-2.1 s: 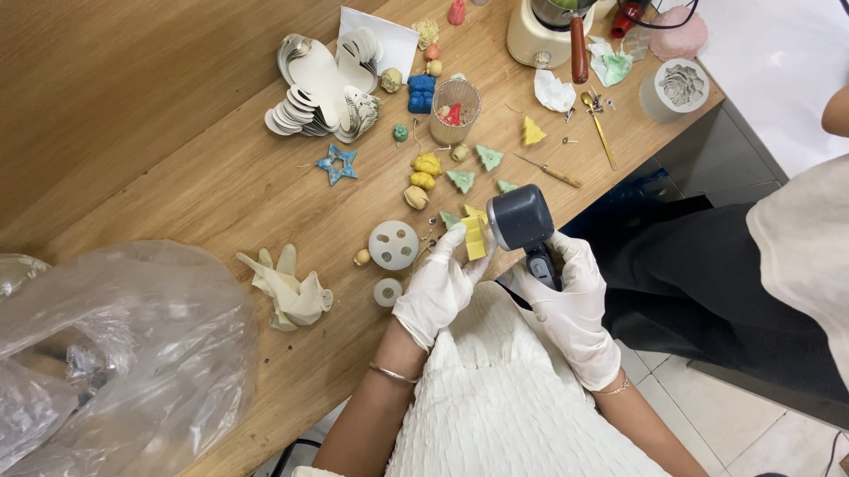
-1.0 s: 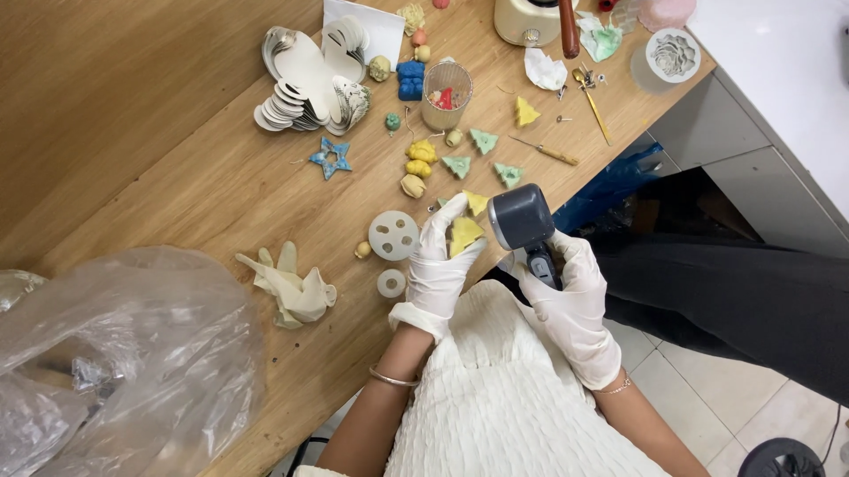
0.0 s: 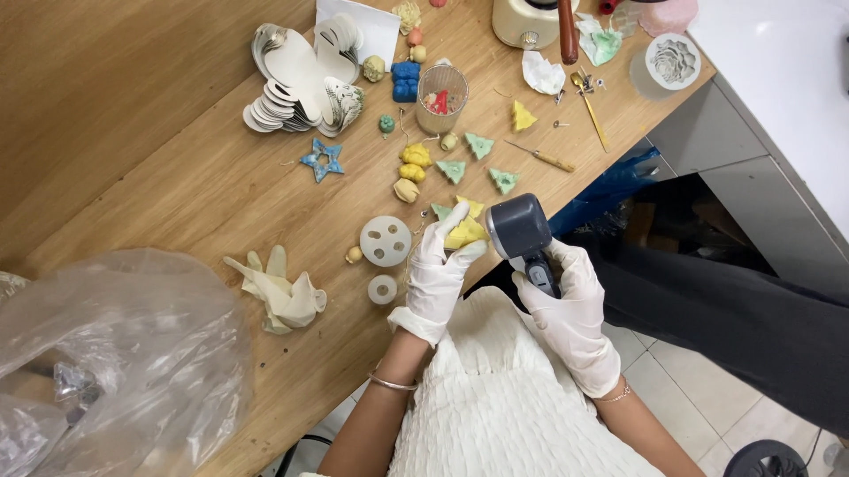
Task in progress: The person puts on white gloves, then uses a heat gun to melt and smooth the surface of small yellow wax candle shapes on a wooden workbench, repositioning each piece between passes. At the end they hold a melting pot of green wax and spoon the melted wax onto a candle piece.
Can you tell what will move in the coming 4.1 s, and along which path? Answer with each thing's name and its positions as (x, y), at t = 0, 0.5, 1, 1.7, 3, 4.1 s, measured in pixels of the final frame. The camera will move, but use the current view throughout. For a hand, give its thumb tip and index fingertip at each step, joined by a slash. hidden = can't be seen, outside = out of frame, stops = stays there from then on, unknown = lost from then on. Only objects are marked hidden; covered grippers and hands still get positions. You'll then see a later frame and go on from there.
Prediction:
yellow tree-shaped wax candle: (464, 235) (485, 187) (505, 161) (511, 152) (541, 120) (541, 121)
dark gray handheld heat gun: (521, 235) (558, 165) (575, 120) (588, 92) (593, 63) (595, 66)
left hand: (484, 248)/(463, 206) (484, 182)/(487, 182) (479, 152)/(514, 148) (486, 146)/(520, 142) (530, 101)/(539, 106) (538, 109)/(540, 112)
right hand: (517, 276)/(540, 240) (557, 207)/(573, 170) (586, 159)/(597, 119) (606, 124)/(606, 82) (605, 99)/(611, 55) (608, 102)/(615, 58)

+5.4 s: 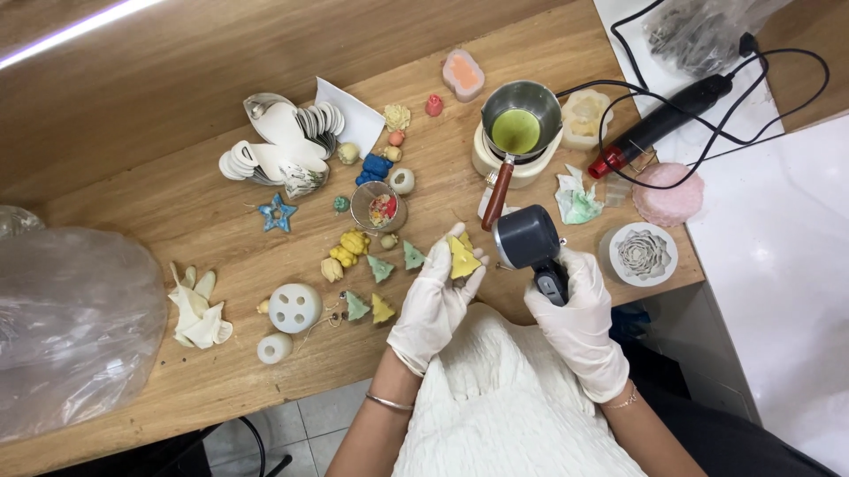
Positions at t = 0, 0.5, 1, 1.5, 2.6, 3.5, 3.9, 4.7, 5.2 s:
yellow tree-shaped wax candle: (462, 258) (476, 282) (481, 282) (479, 269) (444, 266) (418, 306) (391, 326) (344, 318) (336, 320)
dark gray handheld heat gun: (531, 245) (536, 258) (538, 265) (544, 253) (495, 263) (459, 319) (423, 334) (391, 322) (382, 315)
left hand: (437, 244)/(458, 225) (459, 265)/(477, 265) (463, 268)/(480, 264) (456, 262)/(474, 257) (438, 281)/(444, 252) (395, 309)/(407, 298) (367, 328)/(378, 318) (322, 325)/(344, 314) (311, 327)/(334, 314)
right hand: (532, 282)/(549, 249) (538, 302)/(554, 268) (535, 307)/(554, 270) (531, 296)/(557, 267) (497, 305)/(516, 268) (443, 361)/(471, 330) (411, 375)/(436, 343) (388, 364)/(405, 333) (381, 355)/(396, 324)

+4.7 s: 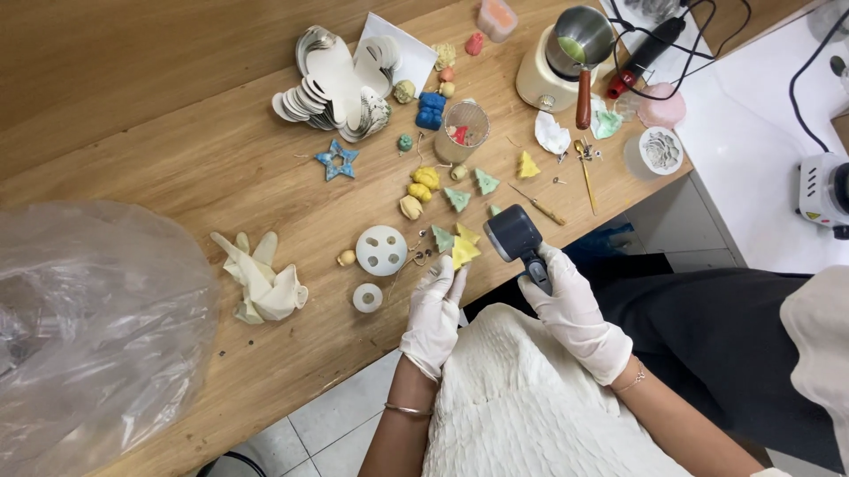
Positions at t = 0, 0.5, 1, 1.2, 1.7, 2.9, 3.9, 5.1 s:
yellow tree-shaped wax candle: (463, 252) (458, 254) (461, 241) (485, 230) (513, 211) (525, 189) (529, 195) (524, 198)
dark gray handheld heat gun: (516, 240) (503, 238) (517, 210) (538, 198) (565, 179) (580, 158) stops
left hand: (444, 263)/(456, 251) (437, 265)/(447, 253) (444, 257)/(451, 245) (466, 243)/(472, 231) (503, 221)/(502, 211) (520, 202)/(512, 195) (517, 205)/(516, 201) (510, 208)/(510, 204)
right hand: (523, 280)/(534, 246) (511, 277)/(519, 241) (524, 250)/(528, 217) (542, 239)/(546, 205) (568, 221)/(569, 190) (584, 195)/(583, 169) (580, 199)/(579, 170) (578, 199)/(578, 168)

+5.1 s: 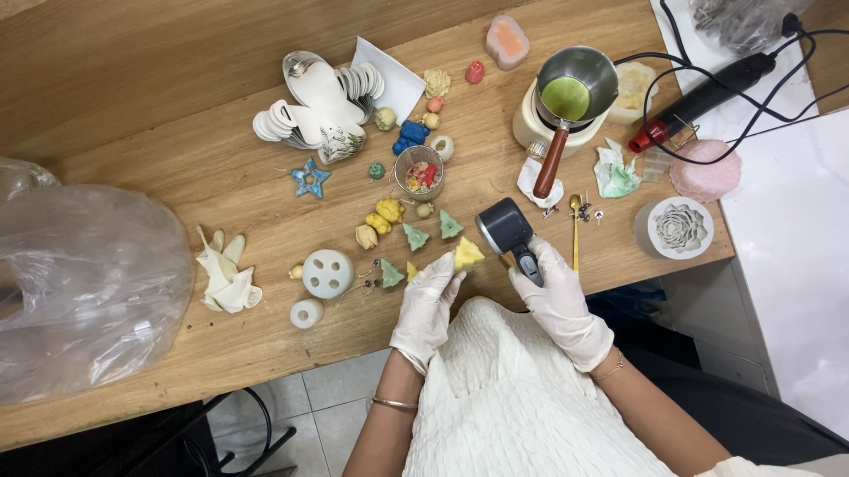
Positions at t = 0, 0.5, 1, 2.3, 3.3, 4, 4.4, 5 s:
yellow tree-shaped wax candle: (467, 253) (475, 254) (505, 257) (516, 198) hidden (477, 212) stops
dark gray handheld heat gun: (509, 233) (518, 238) (560, 243) (612, 199) (614, 207) stops
steel melting pot with wooden handle: (576, 87) (576, 87) (576, 87) (576, 87) (543, 86) (354, 233) (339, 247) (362, 247)
long gold spoon: (576, 233) (576, 233) (576, 233) (576, 233) (658, 155) (458, 231) (406, 245) (425, 249)
left hand: (446, 262)/(453, 256) (455, 263)/(461, 255) (486, 264)/(490, 261) (516, 172)/(498, 159) (544, 159)/(543, 176) (375, 303)/(376, 306) (362, 318)/(355, 320) (379, 316)/(368, 317)
right hand: (514, 272)/(524, 238) (523, 276)/(535, 244) (560, 278)/(575, 256) (599, 234)/(623, 215) (696, 177)/(690, 170) (521, 208)/(500, 217) (446, 229)/(428, 232) (466, 234)/(447, 236)

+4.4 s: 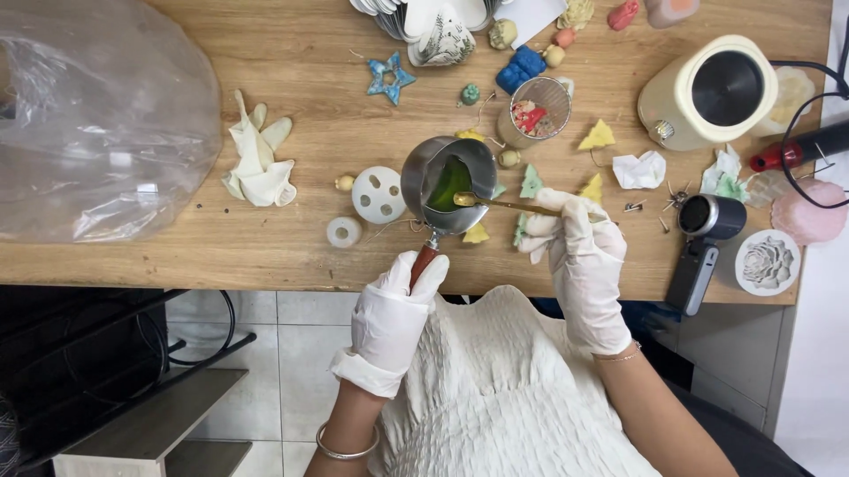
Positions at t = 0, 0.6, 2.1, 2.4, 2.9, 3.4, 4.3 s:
steel melting pot with wooden handle: (448, 184) (469, 192) (422, 182) (431, 185) (450, 187) (463, 184) (438, 185)
long gold spoon: (520, 207) (522, 214) (539, 195) (533, 194) (516, 204) (514, 205) (528, 193)
left hand: (443, 270)/(427, 267) (458, 271)/(440, 267) (423, 251)/(414, 257) (431, 255)/(420, 259) (446, 257)/(430, 256) (456, 255)/(438, 254) (436, 252)/(419, 253)
right hand: (577, 205)/(543, 198) (578, 213)/(550, 208) (583, 194)/(561, 190) (556, 197)/(541, 192) (564, 208)/(538, 199) (563, 203)/(536, 199) (555, 201)/(541, 192)

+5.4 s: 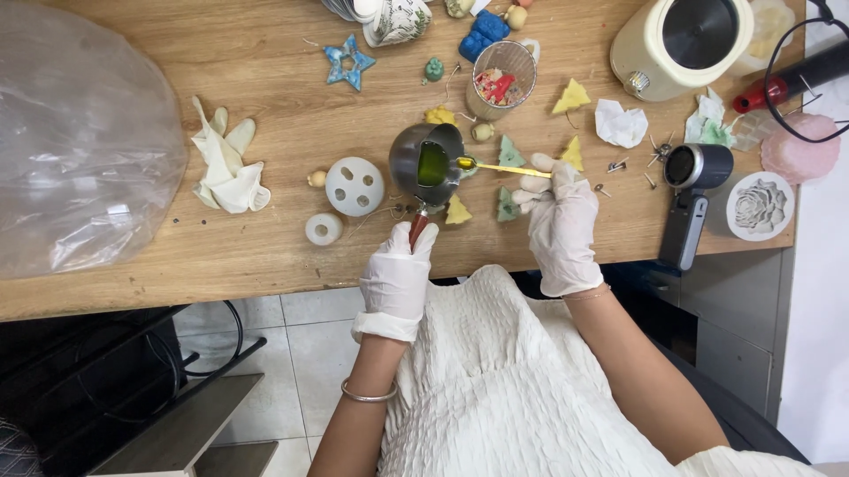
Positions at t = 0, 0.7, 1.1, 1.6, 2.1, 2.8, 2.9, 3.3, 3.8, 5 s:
steel melting pot with wooden handle: (426, 163) (404, 168) (414, 162) (434, 154) (408, 155) (412, 160) (412, 160) (417, 159) (432, 157) (408, 159)
long gold spoon: (517, 170) (494, 161) (495, 168) (492, 172) (521, 168) (506, 179) (504, 180) (520, 171) (497, 168) (513, 171)
left hand: (432, 231)/(414, 234) (414, 233)/(398, 239) (421, 230)/(403, 234) (438, 229)/(420, 232) (418, 223)/(400, 227) (420, 229)/(403, 233) (421, 229)/(404, 233) (423, 229)/(406, 231) (437, 230)/(420, 236) (418, 228)/(400, 232)
right hand: (565, 166)/(539, 162) (508, 171)/(501, 159) (537, 168)/(514, 161) (534, 167)/(507, 164) (567, 165)/(542, 161) (530, 178)/(514, 173) (525, 180)/(510, 175) (546, 174)/(527, 166) (531, 162)/(506, 160) (529, 178)/(521, 168)

